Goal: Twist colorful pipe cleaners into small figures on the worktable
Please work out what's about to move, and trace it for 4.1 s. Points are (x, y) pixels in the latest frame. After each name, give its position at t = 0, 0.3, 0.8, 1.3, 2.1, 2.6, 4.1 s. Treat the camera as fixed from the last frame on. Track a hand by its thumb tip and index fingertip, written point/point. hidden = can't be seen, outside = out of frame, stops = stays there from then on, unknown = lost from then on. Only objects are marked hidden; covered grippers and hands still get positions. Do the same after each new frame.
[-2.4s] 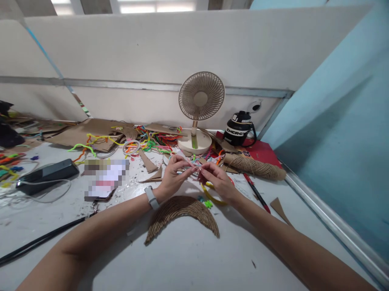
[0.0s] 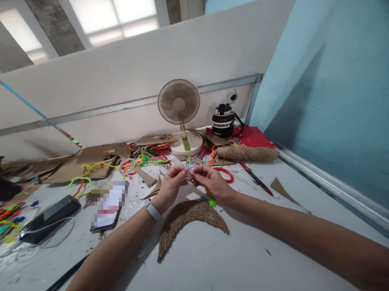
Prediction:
left hand: (186, 171)/(185, 171) (188, 170)/(186, 169) (190, 175)/(190, 173) (190, 177)/(192, 175) (187, 172)/(189, 175) (188, 173)/(190, 174) (190, 175)/(188, 177)

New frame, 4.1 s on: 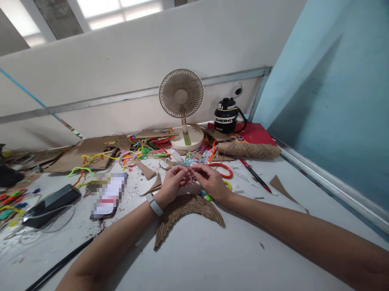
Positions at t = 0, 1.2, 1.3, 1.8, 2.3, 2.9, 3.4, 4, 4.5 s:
left hand: (190, 169)/(187, 172) (189, 169)/(188, 168) (188, 168)/(188, 169) (189, 170)/(189, 171) (196, 179)/(193, 163) (193, 173)/(193, 172) (190, 171)/(193, 171) (192, 178)/(191, 166) (193, 182)/(191, 173)
right hand: (193, 173)/(190, 168) (193, 172)/(190, 168) (194, 170)/(191, 167) (194, 170)/(191, 167) (194, 171)/(196, 161) (195, 170)/(193, 165) (193, 169)/(189, 168) (192, 172)/(189, 175) (192, 176)/(192, 180)

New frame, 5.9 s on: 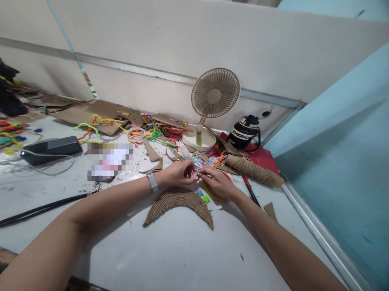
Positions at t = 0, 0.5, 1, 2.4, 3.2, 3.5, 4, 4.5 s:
pink pipe cleaner: (198, 175) (197, 173) (197, 175) (201, 161) (201, 161) (199, 164) (200, 167) (199, 169)
left hand: (195, 177)/(193, 173) (196, 176)/(193, 172) (196, 177)/(193, 173) (201, 166)/(201, 165) (199, 168)/(198, 167) stops
right hand: (199, 175)/(195, 177) (202, 174)/(197, 177) (199, 177)/(196, 178) (204, 170)/(199, 167) (203, 173)/(199, 173) stops

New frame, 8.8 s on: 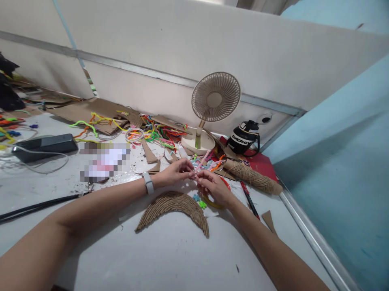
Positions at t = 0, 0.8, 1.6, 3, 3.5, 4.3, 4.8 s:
pink pipe cleaner: (198, 171) (197, 173) (197, 178) (197, 174) (194, 178) (193, 186) (196, 173)
left hand: (195, 175)/(193, 170) (196, 177)/(194, 172) (196, 182)/(195, 176) (194, 174)/(192, 181) (194, 176)/(189, 181) (195, 183)/(189, 189) (195, 170)/(190, 177)
right hand: (197, 181)/(196, 180) (196, 182)/(195, 182) (196, 186)/(195, 186) (195, 180)/(194, 181) (195, 183)/(193, 183) (194, 189)/(190, 189) (196, 175)/(194, 177)

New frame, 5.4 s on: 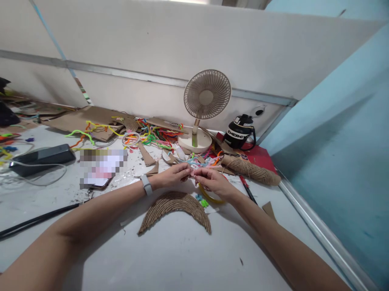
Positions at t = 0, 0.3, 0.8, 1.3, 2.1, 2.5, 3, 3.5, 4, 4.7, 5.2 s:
left hand: (193, 170)/(188, 177) (193, 169)/(187, 177) (194, 172)/(188, 178) (192, 166)/(188, 175) (192, 166)/(189, 175) (193, 167)/(188, 175) (193, 170)/(190, 175) (197, 168)/(196, 178) (196, 179)/(190, 182) (193, 174)/(190, 180) (193, 176)/(191, 181)
right hand: (194, 177)/(192, 177) (195, 176)/(191, 177) (191, 178)/(190, 181) (192, 175)/(191, 175) (194, 173)/(193, 172) (194, 174)/(193, 174) (195, 173)/(192, 175) (200, 174)/(195, 176) (198, 177)/(200, 179) (198, 177)/(196, 181) (194, 179)/(193, 183)

